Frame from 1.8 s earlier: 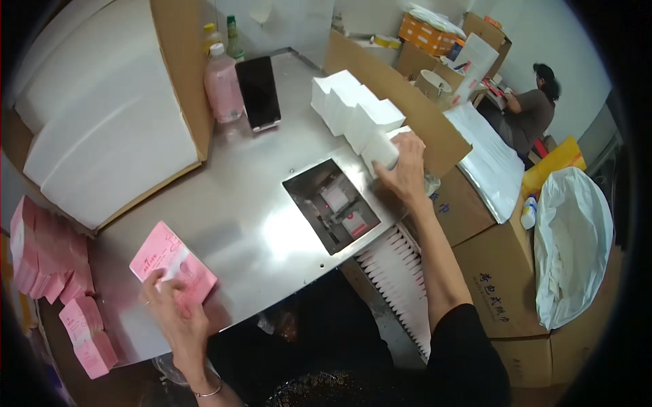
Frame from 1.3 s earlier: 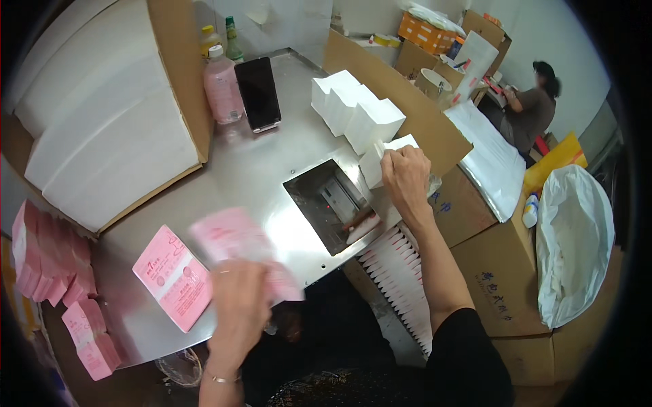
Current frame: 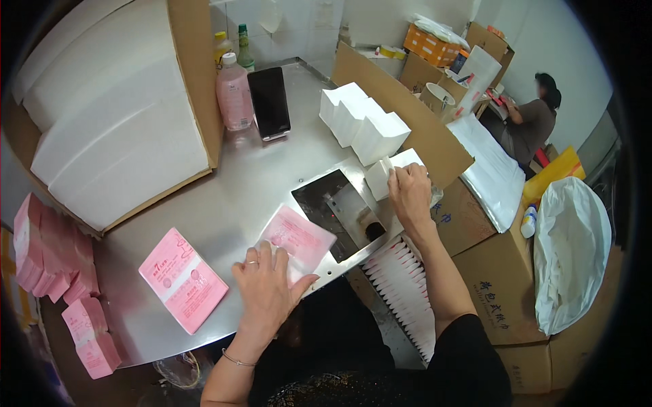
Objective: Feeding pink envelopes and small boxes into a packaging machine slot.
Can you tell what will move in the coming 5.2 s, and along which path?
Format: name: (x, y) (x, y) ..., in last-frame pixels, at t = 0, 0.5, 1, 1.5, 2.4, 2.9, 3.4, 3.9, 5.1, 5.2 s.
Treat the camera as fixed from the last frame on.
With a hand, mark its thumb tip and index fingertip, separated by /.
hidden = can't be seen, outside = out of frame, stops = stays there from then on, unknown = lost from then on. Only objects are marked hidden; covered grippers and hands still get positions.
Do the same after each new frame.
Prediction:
pink printed envelope: (289, 248) (304, 260) (303, 259) (299, 249) (355, 216) hidden hidden hidden hidden hidden
pink printed envelope: (183, 280) (183, 280) (183, 280) (183, 280) (182, 272) (290, 238) (282, 255) (293, 254) (367, 237) hidden
pink printed envelope: hidden hidden hidden hidden hidden (182, 280) (182, 280) (182, 280) (289, 259) (288, 259)
folded white tissues: (388, 166) (434, 147) hidden hidden hidden hidden hidden hidden hidden hidden
folded white tissues: hidden hidden (392, 160) (297, 277) hidden hidden hidden hidden hidden hidden
folded white tissues: hidden hidden hidden hidden hidden hidden (386, 168) (293, 284) hidden hidden
left hand: (309, 274)/(283, 253) (302, 283)/(299, 261) (301, 283)/(298, 260) (297, 289)/(285, 249) (186, 297)/(182, 281) (302, 282)/(280, 247) (303, 271)/(283, 248) (290, 291)/(277, 254) (294, 278)/(292, 271) (294, 276)/(291, 271)
right hand: (391, 179)/(393, 175) (438, 162)/(442, 141) (395, 171)/(396, 169) (305, 297)/(291, 279) (390, 175)/(392, 172) (291, 268)/(289, 258) (385, 179)/(389, 178) (301, 294)/(286, 281) (387, 178)/(389, 176) (388, 179)/(388, 175)

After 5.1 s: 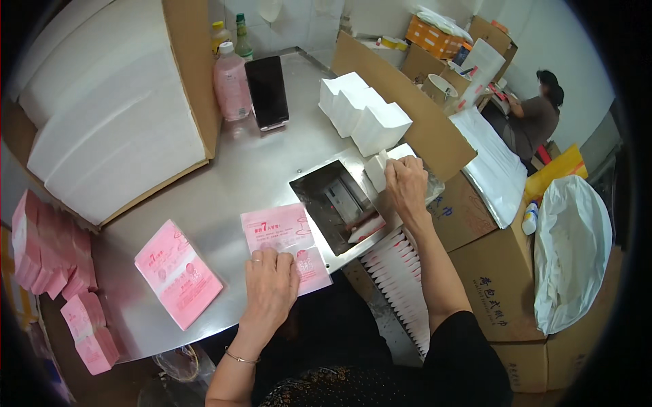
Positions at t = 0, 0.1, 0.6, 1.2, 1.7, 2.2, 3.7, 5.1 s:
pink printed envelope: (285, 250) (284, 251) (291, 243) (297, 236) (302, 236) (333, 214) hidden hidden
pink printed envelope: (178, 274) (178, 274) (178, 274) (178, 274) (178, 274) (178, 274) (301, 242) (350, 209)
folded white tissues: (388, 159) (388, 158) (292, 261) hidden hidden hidden hidden hidden
folded white tissues: hidden hidden hidden (387, 163) (297, 267) hidden hidden hidden
left hand: (291, 270)/(289, 263) (291, 268)/(288, 262) (302, 277)/(284, 239) (309, 261)/(293, 237) (295, 276)/(291, 234) (232, 298)/(230, 292) (314, 260)/(299, 232) (186, 303)/(176, 286)
right hand: (387, 168)/(389, 166) (388, 169)/(388, 165) (304, 274)/(294, 261) (384, 174)/(388, 177) (305, 286)/(292, 269) (347, 204)/(345, 197) (383, 176)/(388, 178) (374, 179)/(379, 170)

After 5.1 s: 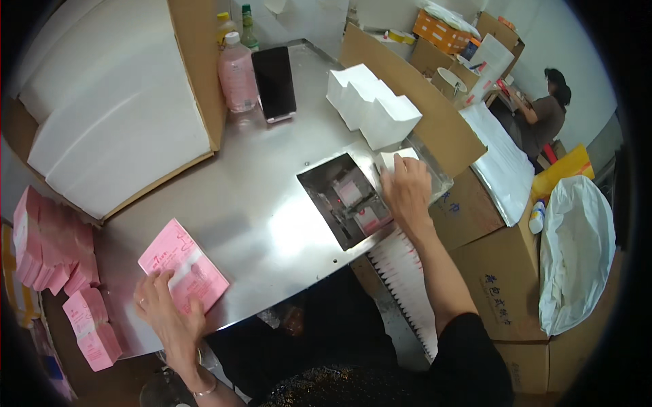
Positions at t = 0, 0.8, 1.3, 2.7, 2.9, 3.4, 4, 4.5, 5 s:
pink printed envelope: (183, 269) (316, 248) (311, 233) (338, 198) (347, 190) (347, 190) hidden hidden hidden
pink printed envelope: hidden (188, 274) (188, 274) (188, 274) (188, 274) (281, 243) (306, 236) (293, 232) (303, 236)
stack of white tissues: (394, 164) (394, 164) (394, 164) (394, 164) (394, 164) (394, 164) (394, 164) (403, 172) (421, 84)
folded white tissues: hidden hidden hidden hidden hidden (386, 165) (302, 270) hidden hidden
left hand: (192, 297)/(182, 281) (311, 267)/(310, 260) (309, 270)/(290, 227) (291, 291)/(298, 273) (218, 298)/(216, 291) (281, 270)/(281, 246) (300, 274)/(287, 242) (297, 258)/(285, 231) (308, 256)/(297, 239)
right hand: (382, 174)/(388, 166) (394, 168)/(394, 163) (305, 254)/(299, 234) (341, 206)/(342, 208) (363, 190)/(366, 178) (385, 175)/(388, 179) (311, 277)/(298, 264) (375, 193)/(386, 179) (404, 106)/(405, 107)

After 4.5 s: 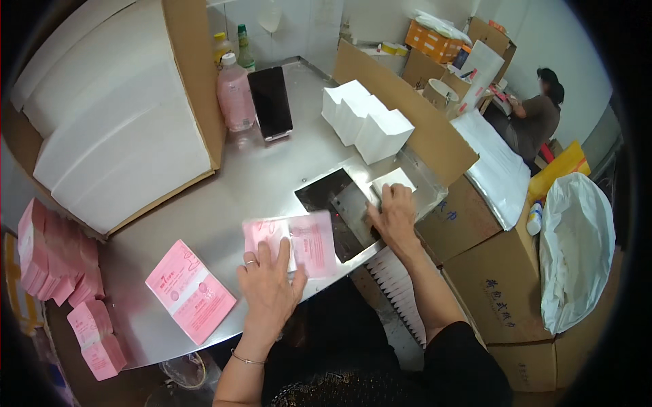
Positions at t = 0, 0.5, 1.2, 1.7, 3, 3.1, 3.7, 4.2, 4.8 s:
pink printed envelope: (290, 246) (300, 249) (297, 250) (298, 245) (367, 229) (367, 229) hidden hidden hidden
pink printed envelope: (191, 291) (191, 291) (191, 291) (191, 291) (194, 272) (206, 269) (293, 255) (286, 255) (304, 262)
stack of white tissues: (393, 184) (408, 101) hidden hidden hidden hidden hidden hidden hidden
stack of white tissues: (384, 135) (384, 135) (384, 135) (384, 135) (387, 168) stops
left hand: (295, 271)/(283, 245) (306, 269)/(295, 253) (303, 266)/(289, 251) (302, 284)/(291, 237) (202, 300)/(204, 286) (211, 298)/(212, 281) (307, 290)/(294, 258) (300, 280)/(287, 249) (300, 286)/(293, 257)
right hand: (370, 206)/(381, 191) (396, 119)/(397, 119) (384, 135)/(383, 126) (296, 267)/(285, 244) (383, 171)/(391, 162) (382, 170)/(388, 163) (323, 274)/(311, 261) (372, 183)/(378, 175) (326, 262)/(317, 247)

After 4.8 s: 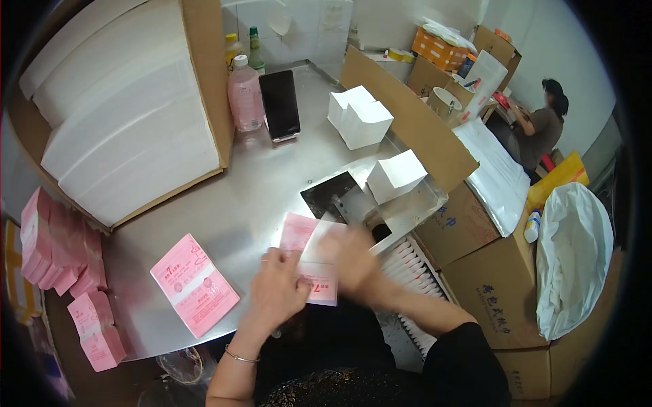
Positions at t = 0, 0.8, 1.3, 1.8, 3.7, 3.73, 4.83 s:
pink printed envelope: (310, 259) (365, 226) (365, 226) hidden hidden hidden hidden
pink printed envelope: (195, 285) (195, 279) (283, 254) (293, 242) (366, 224) (366, 224) hidden
pink printed envelope: hidden hidden (198, 282) (198, 282) (200, 263) (210, 262) (302, 246)
left hand: (303, 284)/(298, 255) (202, 302)/(198, 289) (289, 275)/(291, 263) (304, 275)/(287, 238) (207, 280)/(203, 275) (224, 282)/(220, 276) (321, 267)/(302, 242)
right hand: (330, 261)/(321, 246) (391, 177)/(396, 171) (401, 176)/(401, 162) (288, 265)/(282, 252) (393, 178)/(396, 178) (396, 178)/(398, 173) (394, 179)/(396, 180)

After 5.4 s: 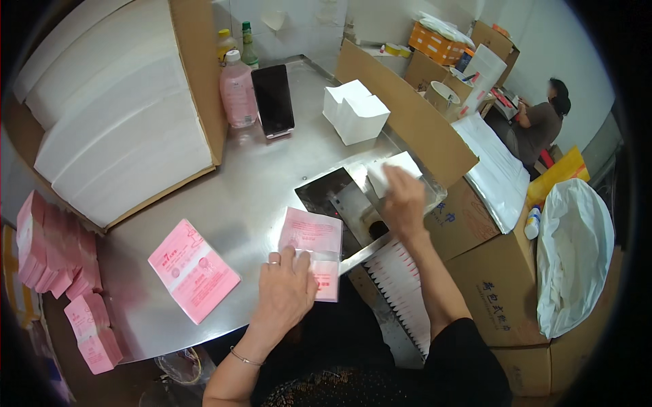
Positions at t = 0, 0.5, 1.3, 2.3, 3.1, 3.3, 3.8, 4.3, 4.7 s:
pink printed envelope: (311, 254) (318, 221) (368, 226) hidden hidden hidden hidden hidden hidden
pink printed envelope: (194, 271) (194, 271) (296, 251) (289, 241) (301, 245) (297, 216) (352, 215) hidden hidden
pink printed envelope: hidden hidden (192, 272) (192, 272) (192, 272) (192, 272) (188, 268) (309, 255) (287, 233)
folded white tissues: hidden hidden hidden hidden hidden hidden (387, 169) (343, 198) hidden
left hand: (310, 271)/(295, 251) (280, 285)/(282, 262) (299, 281)/(302, 259) (304, 270)/(284, 237) (304, 283)/(291, 254) (305, 277)/(294, 235) (198, 294)/(190, 283) (306, 282)/(304, 254) (295, 267)/(282, 234)
right hand: (382, 195)/(378, 180) (319, 220)/(319, 216) (392, 177)/(394, 168) (313, 245)/(307, 232) (312, 288)/(300, 271) (300, 244)/(295, 230) (379, 186)/(383, 177) (363, 218)/(355, 202) (305, 252)/(302, 246)

